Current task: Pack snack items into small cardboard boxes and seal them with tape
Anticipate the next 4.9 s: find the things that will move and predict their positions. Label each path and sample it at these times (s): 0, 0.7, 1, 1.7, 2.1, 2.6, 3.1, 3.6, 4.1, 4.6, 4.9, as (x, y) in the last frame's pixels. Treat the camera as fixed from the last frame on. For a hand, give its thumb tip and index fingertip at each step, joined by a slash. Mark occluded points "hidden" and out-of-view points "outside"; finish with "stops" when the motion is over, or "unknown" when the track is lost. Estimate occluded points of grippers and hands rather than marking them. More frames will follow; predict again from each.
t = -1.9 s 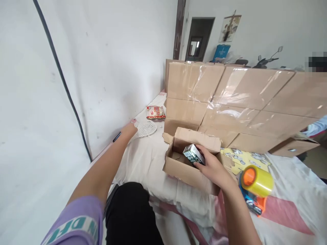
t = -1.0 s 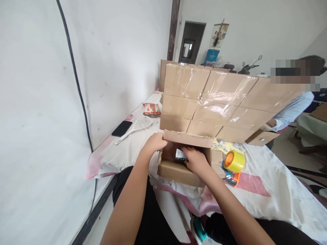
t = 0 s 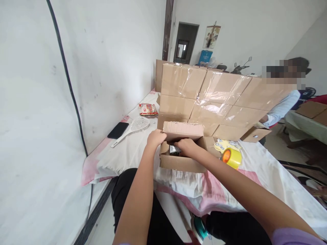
small green and white snack carton: (175, 149) (187, 154) (187, 154) (187, 154) hidden hidden hidden hidden hidden hidden hidden
small cardboard box: (183, 150) (186, 152) (190, 153) (189, 153) (190, 157) (195, 162) (196, 161) (197, 157) stops
orange and blue tape dispenser with yellow roll: (231, 159) (231, 159) (231, 159) (231, 159) (231, 159) (231, 159) (231, 159) (232, 167) (230, 170) (227, 175) (229, 174)
left hand: (167, 135)/(164, 138) (170, 133)/(167, 133) (171, 136)/(174, 134) unknown
right hand: (180, 155)/(175, 148) (227, 163)/(219, 157) (223, 166)/(215, 156) (207, 169)/(206, 155) (211, 166)/(209, 158) (216, 161)/(219, 148) (225, 160)/(226, 150) (239, 158)/(235, 161) unknown

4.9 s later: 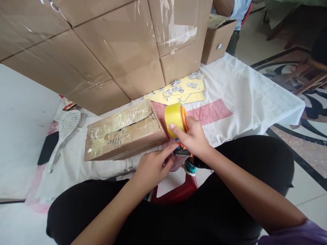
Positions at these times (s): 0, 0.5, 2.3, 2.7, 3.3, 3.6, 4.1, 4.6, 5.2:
left hand: (170, 158)/(178, 144) (177, 160)/(176, 143) (176, 157)/(177, 144) (181, 166)/(185, 160) (170, 163)/(177, 160) (160, 157)/(171, 153) (172, 154)/(172, 141) (176, 154)/(173, 147) (180, 156)/(182, 160)
right hand: (169, 123)/(181, 132) (174, 118)/(175, 127) (177, 115)/(176, 127) (178, 113)/(177, 127) (186, 114)/(175, 125) (186, 115)/(180, 130) (177, 116)/(176, 124) (175, 118)/(175, 124) (164, 126)/(172, 123)

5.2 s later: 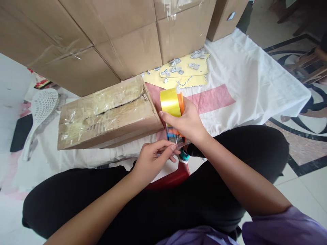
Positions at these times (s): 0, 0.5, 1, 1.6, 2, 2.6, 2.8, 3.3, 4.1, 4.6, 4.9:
orange and blue tape dispenser with yellow roll: (173, 112) (173, 114) (175, 113) (187, 104) (184, 104) (188, 98) (187, 98) (182, 101) (176, 107) stops
left hand: (176, 146)/(178, 150) (178, 143)/(177, 150) (180, 145)/(177, 155) (181, 150)/(179, 160) (183, 156)/(180, 167) (178, 155)/(174, 166) (177, 157)/(172, 169) (176, 156)/(171, 167) (178, 157)/(175, 170) (187, 177)/(190, 192) (177, 166)/(170, 150)
right hand: (160, 111)/(169, 107) (163, 109)/(167, 109) (163, 106)/(171, 106) (174, 90)/(181, 95) (169, 91)/(180, 95) (173, 87)/(182, 90) (173, 87)/(180, 90) (169, 96)/(175, 96) (170, 107)/(171, 103) (172, 107)/(171, 103) (174, 106)/(169, 102)

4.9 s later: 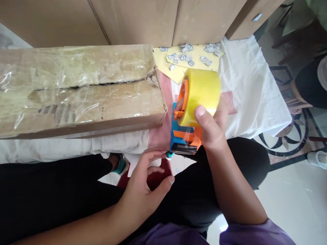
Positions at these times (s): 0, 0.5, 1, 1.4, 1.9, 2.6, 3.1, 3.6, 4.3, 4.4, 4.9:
orange and blue tape dispenser with yellow roll: (195, 110) (191, 117) (188, 116) (190, 116) (183, 127) (181, 135) (181, 133) (180, 133) (184, 133) (184, 133) (182, 138)
left hand: (171, 174)/(165, 153) (176, 182)/(182, 171) (173, 176)/(178, 184) (175, 173)/(176, 185) (166, 170)/(164, 191) (174, 178)/(173, 187) (178, 194)/(185, 182) (180, 181)/(181, 190) (175, 180)/(178, 195) (175, 180)/(177, 194) (176, 183)/(179, 196)
right hand: (198, 107)/(186, 98) (189, 115)/(184, 110) (185, 101)/(180, 105) (194, 98)/(182, 104) (192, 95)/(174, 110) (189, 91)/(173, 113) (192, 85)/(172, 110) (182, 92)/(179, 113) (189, 93)/(186, 108) (190, 92)/(186, 108) (189, 96)/(185, 115)

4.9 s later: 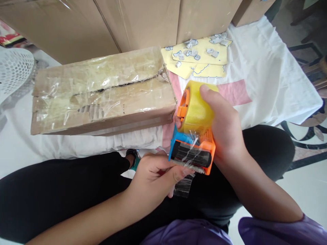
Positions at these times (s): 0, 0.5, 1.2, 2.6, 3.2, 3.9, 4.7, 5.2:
orange and blue tape dispenser with yellow roll: (195, 125) (193, 127) (189, 129) stops
left hand: (192, 166)/(196, 180) (193, 170)/(200, 180) (190, 174)/(194, 184) (188, 171)/(171, 193) (189, 171)/(182, 190) (185, 171)/(183, 189) (172, 167)/(193, 180) (173, 163)/(192, 183)
right hand: (198, 85)/(196, 104) (197, 87)/(193, 106) (195, 89)/(190, 111) (191, 91)/(193, 110) (191, 93)/(189, 110) (194, 91)/(190, 108) (195, 92)/(194, 110) (194, 92)/(190, 109)

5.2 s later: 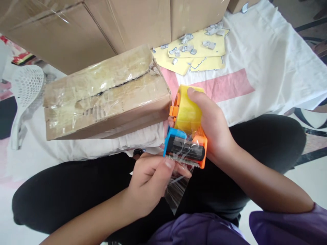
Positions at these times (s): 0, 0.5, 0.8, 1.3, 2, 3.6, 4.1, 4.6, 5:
orange and blue tape dispenser with yellow roll: (188, 125) (190, 123) (193, 125) (192, 126) (194, 126) (204, 56) hidden hidden hidden
strip of clear tape: hidden hidden hidden hidden (183, 188) (147, 138) (101, 136) (50, 144) hidden
left hand: (172, 156)/(193, 175) (186, 160)/(194, 170) (192, 166)/(183, 181) (189, 167)/(190, 173) (193, 176)/(199, 178) (155, 138)/(159, 127) (102, 134)/(113, 113) unknown
right hand: (188, 86)/(186, 104) (192, 83)/(187, 102) (196, 78)/(191, 101) (196, 74)/(190, 101) (196, 73)/(186, 102) (196, 53)/(211, 46) (117, 159)/(137, 164) unknown

